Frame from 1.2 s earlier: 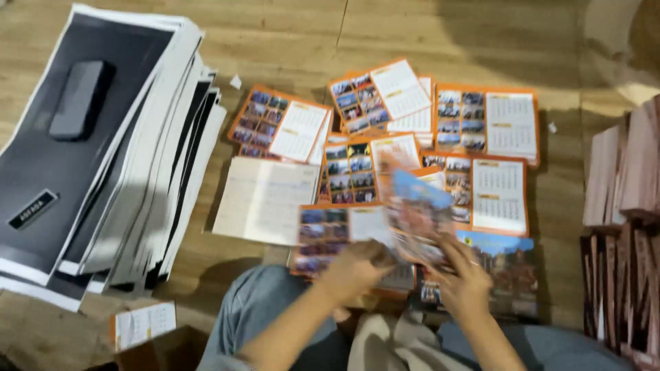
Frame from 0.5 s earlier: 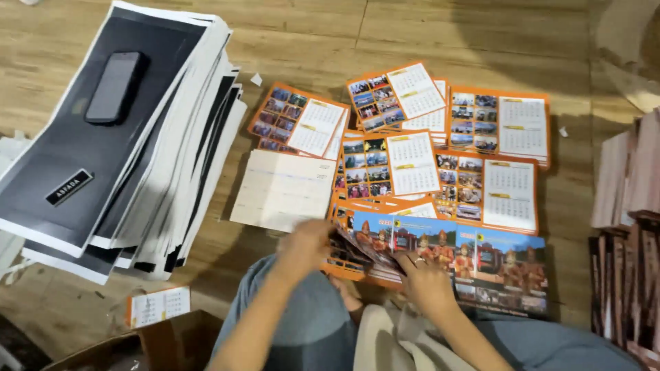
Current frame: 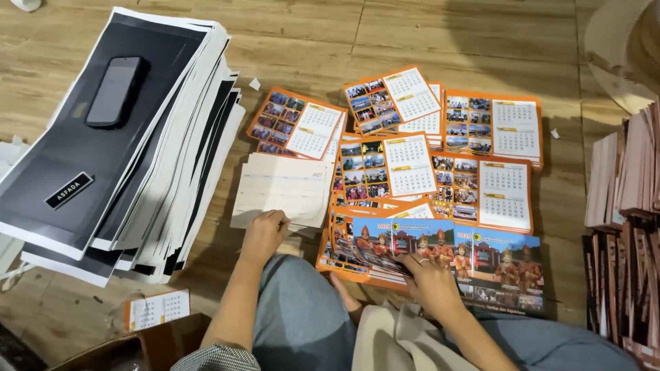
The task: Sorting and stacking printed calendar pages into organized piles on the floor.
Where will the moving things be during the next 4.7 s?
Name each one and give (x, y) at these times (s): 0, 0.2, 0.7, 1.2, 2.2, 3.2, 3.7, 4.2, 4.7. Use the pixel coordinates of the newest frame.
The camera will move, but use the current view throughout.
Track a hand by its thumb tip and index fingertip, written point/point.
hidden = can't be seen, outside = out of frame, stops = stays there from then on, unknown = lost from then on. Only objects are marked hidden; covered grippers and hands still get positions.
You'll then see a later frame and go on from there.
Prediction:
set of calendar pages with blue cover: (390, 247) (390, 248) (444, 234) (395, 251) (399, 265) (397, 259) (390, 254) (379, 246) outside
white 2027 planner sheet: (280, 196) (280, 200) (369, 245) (359, 270) hidden hidden hidden hidden hidden
left hand: (283, 225)/(283, 226) (288, 233)/(283, 233) (375, 269)/(393, 258) (316, 255)/(305, 241) (356, 260)/(344, 257) (367, 250)/(337, 208) (377, 262)/(361, 219) (363, 249)/(352, 222) (356, 247)/(347, 225)
right hand: (416, 279)/(399, 258) (414, 279)/(398, 259) (453, 264)/(452, 277) (408, 279)/(403, 263) (456, 267)/(467, 246) (457, 276)/(466, 246) (437, 285)/(462, 240) (446, 268)/(442, 260) outside

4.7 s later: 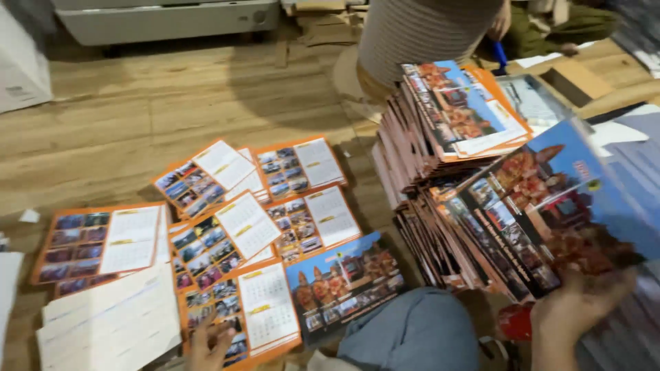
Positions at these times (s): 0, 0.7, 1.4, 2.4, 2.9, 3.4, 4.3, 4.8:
set of calendar pages with blue cover: (552, 211) (500, 215) (497, 209) stops
orange calendar page with photos: (224, 241) (224, 241) (224, 241) (226, 233) (229, 234) (230, 228) stops
orange calendar page with photos: (204, 178) (204, 178) (204, 178) (204, 178) (204, 178) (214, 176) stops
left hand: (230, 325)/(215, 308) (234, 322)/(225, 310) (234, 321)/(232, 311) (233, 264)/(221, 244) (231, 223)/(220, 212) (225, 206)/(218, 205) (250, 207)/(233, 187) (322, 288)/(316, 253)
right hand: (570, 257)/(618, 261) (473, 249)/(533, 242) (418, 245)/(435, 225) (338, 303)/(335, 285) (343, 284)/(343, 271) (346, 276)/(346, 269) (347, 271)/(348, 265) (345, 269)/(345, 264)

